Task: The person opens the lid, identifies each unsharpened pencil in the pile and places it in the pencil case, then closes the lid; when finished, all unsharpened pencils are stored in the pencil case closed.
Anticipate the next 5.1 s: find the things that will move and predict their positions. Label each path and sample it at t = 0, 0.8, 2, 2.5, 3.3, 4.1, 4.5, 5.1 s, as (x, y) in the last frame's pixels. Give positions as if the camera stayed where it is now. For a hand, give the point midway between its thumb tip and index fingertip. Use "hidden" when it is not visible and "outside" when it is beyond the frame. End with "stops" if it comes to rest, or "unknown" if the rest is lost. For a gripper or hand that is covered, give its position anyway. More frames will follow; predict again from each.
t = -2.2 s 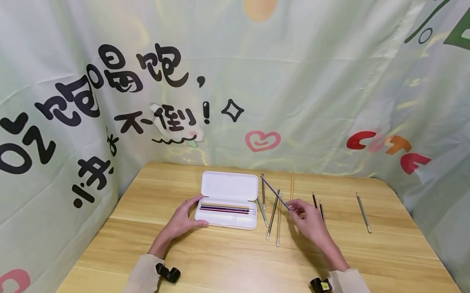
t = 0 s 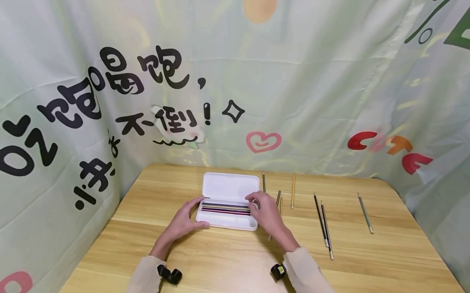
black pencil with silver end: (276, 208) (274, 216) (275, 202) (277, 193) (237, 196) (224, 204) stops
right hand: (251, 203) (275, 218) (291, 218) (295, 209) (262, 201) (245, 206) (262, 184) (263, 181)

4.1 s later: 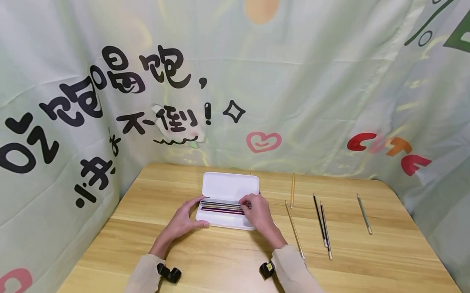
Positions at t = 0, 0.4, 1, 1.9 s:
right hand: (244, 206) (261, 184) (263, 181) (258, 212)

